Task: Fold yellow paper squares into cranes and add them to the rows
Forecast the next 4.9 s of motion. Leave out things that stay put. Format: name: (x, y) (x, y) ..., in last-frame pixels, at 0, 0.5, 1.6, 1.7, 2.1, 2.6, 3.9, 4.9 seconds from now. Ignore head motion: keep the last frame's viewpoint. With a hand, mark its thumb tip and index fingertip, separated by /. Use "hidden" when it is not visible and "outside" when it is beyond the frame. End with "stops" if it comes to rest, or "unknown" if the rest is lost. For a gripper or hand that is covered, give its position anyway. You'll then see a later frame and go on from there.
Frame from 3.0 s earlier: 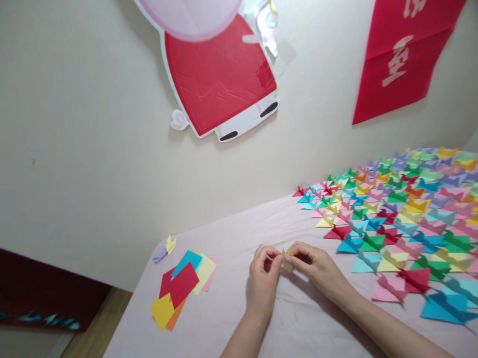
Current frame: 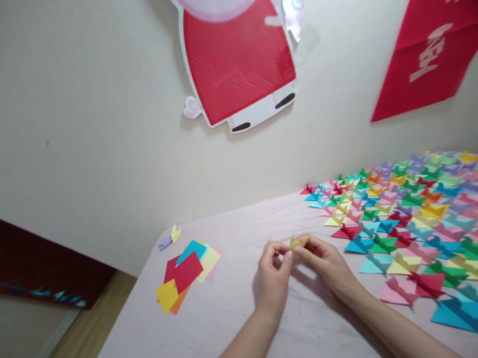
pale yellow paper crane: (296, 245) (300, 248) (289, 252) (290, 252) (289, 254) (290, 254) (294, 249) (306, 250)
left hand: (290, 253)/(290, 255) (286, 257)/(291, 257) (286, 246)/(282, 257) (288, 247)/(283, 257) (289, 249)/(287, 256) (291, 248)/(287, 256) (296, 251)/(289, 264) (300, 258)/(298, 270)
right hand: (295, 247)/(296, 253) (295, 251)/(295, 255) (292, 250)/(293, 257) (293, 250)/(296, 259) (290, 252)/(294, 263) (292, 249)/(294, 257) (295, 247)/(298, 255) (298, 245)/(302, 253)

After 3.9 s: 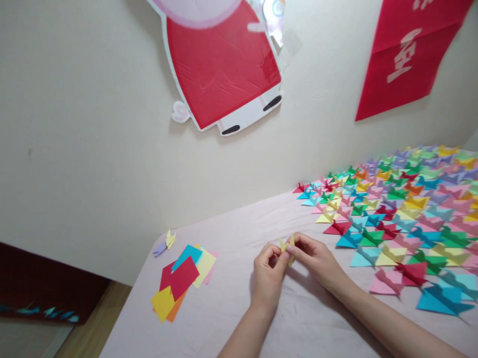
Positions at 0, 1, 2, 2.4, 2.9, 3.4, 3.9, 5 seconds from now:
pale yellow paper crane: (288, 248) (298, 248) (296, 248) (301, 253) (306, 242) (304, 249) (296, 240) (294, 244)
left hand: (289, 250)/(283, 263) (294, 256)/(292, 269) (291, 241)/(290, 253) (295, 246)/(294, 258) (299, 252)/(300, 257) (301, 253)/(298, 264) (295, 245)/(294, 257) (285, 242)/(286, 245)
right hand: (288, 246)/(292, 253) (290, 244)/(295, 251) (292, 238)/(298, 248) (292, 238)/(298, 248) (304, 225)/(305, 233) (298, 232)/(303, 241) (292, 238)/(299, 248) (290, 239)/(293, 246)

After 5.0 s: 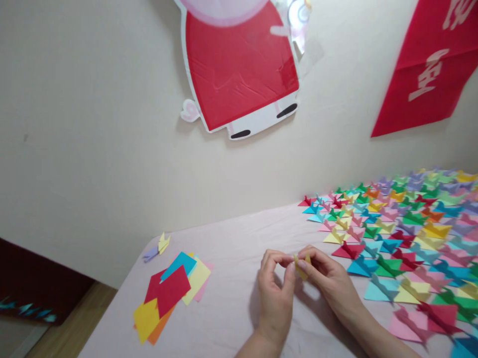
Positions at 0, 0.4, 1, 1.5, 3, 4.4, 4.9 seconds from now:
right hand: (298, 259)/(300, 267) (296, 263)/(297, 269) (297, 264)/(291, 267) (298, 264)/(293, 269) (296, 261)/(296, 265) (302, 253)/(300, 244) (301, 256)/(304, 258)

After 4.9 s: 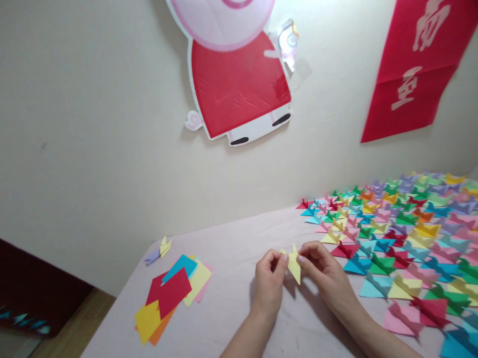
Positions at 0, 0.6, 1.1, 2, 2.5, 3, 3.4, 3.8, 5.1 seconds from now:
pale yellow paper crane: (294, 265) (290, 264) (293, 261) (290, 254) (291, 254) (292, 256) (296, 262) (296, 268) (299, 264)
left hand: (289, 254)/(286, 267) (285, 253)/(282, 267) (290, 257)/(289, 269) (291, 258)/(288, 261) (290, 259)/(283, 262) (286, 260)/(274, 255) (296, 269)/(291, 258) (303, 274)/(295, 284) (303, 269)/(298, 279)
right hand: (298, 255)/(301, 257) (294, 264)/(294, 266) (294, 257)/(299, 262) (294, 257)/(296, 260) (295, 259)/(302, 263) (293, 259)/(301, 255) (295, 257)/(301, 267) (296, 257)/(302, 267) (301, 251)/(307, 263)

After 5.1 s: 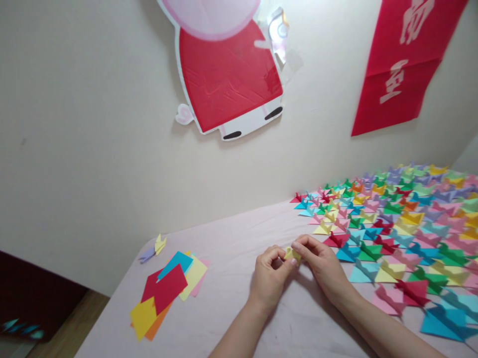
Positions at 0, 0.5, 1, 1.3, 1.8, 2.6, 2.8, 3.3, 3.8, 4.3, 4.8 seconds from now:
pale yellow paper crane: (291, 255) (288, 254) (292, 255) (286, 248) (286, 249) (286, 244) (283, 244) (284, 249) (282, 246) (283, 247) (283, 249)
left hand: (295, 258)/(290, 268) (295, 259)/(288, 271) (295, 259)/(288, 269) (290, 254)/(287, 263) (292, 253)/(290, 261) (288, 252)/(291, 259) (285, 251)/(291, 255) (282, 245)/(285, 254) (285, 248)/(283, 250) stops
right hand: (293, 242)/(299, 254) (288, 248)/(295, 258) (296, 239)/(296, 254) (292, 243)/(296, 254) (293, 243)/(295, 253) (290, 247)/(291, 243) (289, 249)/(289, 252) (290, 253)/(285, 257) (284, 254)/(287, 262) (286, 251)/(289, 261) (289, 250)/(292, 260)

